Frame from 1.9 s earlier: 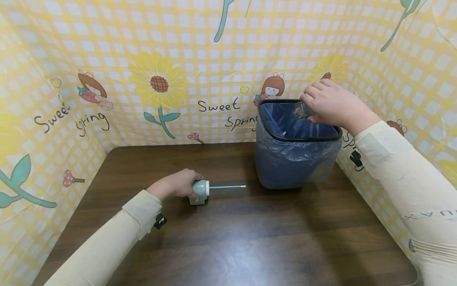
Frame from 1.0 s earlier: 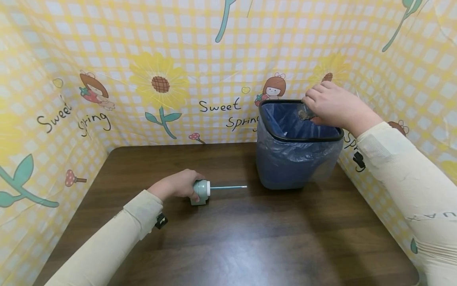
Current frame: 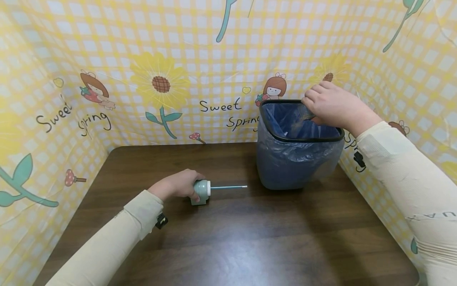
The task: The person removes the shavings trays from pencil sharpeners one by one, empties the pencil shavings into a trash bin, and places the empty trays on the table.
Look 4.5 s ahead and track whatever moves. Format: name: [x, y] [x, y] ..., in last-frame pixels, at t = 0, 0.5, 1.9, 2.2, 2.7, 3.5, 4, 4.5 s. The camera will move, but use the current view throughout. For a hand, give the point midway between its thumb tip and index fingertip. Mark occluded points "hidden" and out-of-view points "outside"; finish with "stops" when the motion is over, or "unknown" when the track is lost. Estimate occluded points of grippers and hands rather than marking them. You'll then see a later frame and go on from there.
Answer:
right hand: [301, 113] [302, 112] [298, 104] [297, 103] [300, 104] [298, 105] [294, 107] [290, 108]

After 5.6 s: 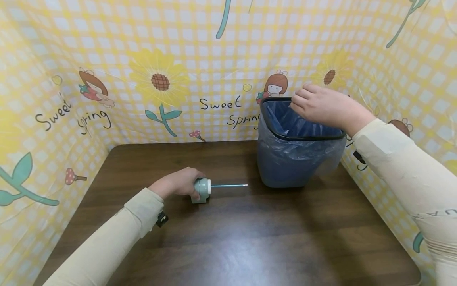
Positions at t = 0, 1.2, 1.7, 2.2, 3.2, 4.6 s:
right hand: [290, 104] [293, 114] stops

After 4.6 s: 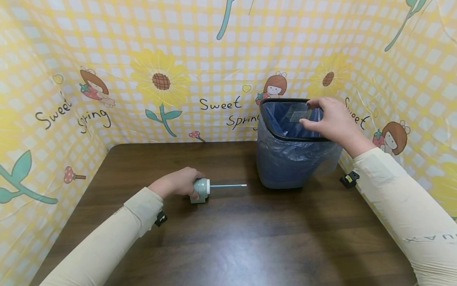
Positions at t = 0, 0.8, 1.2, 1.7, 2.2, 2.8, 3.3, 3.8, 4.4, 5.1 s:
clear plastic shavings tray: [299, 114] [299, 113] [299, 113] [299, 111] [297, 111] [295, 112] [291, 112] [285, 113] [278, 115] [269, 120]
right hand: [295, 113] [296, 114] [297, 113] [297, 112] [296, 112] [293, 112] [289, 112] [284, 113] [277, 114] [268, 118]

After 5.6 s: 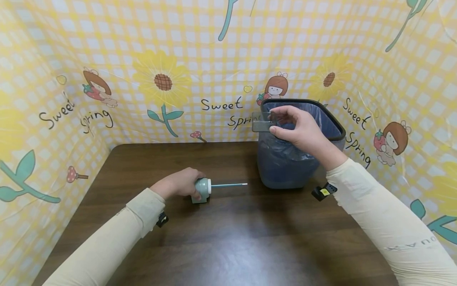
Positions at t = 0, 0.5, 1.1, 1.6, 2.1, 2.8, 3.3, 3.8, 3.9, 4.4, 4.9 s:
clear plastic shavings tray: [263, 122] [256, 125] [247, 135] [241, 141] [238, 148] [237, 155] [236, 161] [234, 167] [234, 168] [234, 174] [234, 180]
right hand: [263, 121] [257, 124] [248, 133] [241, 139] [238, 146] [237, 154] [234, 160] [233, 166] [233, 167] [233, 173] [232, 178]

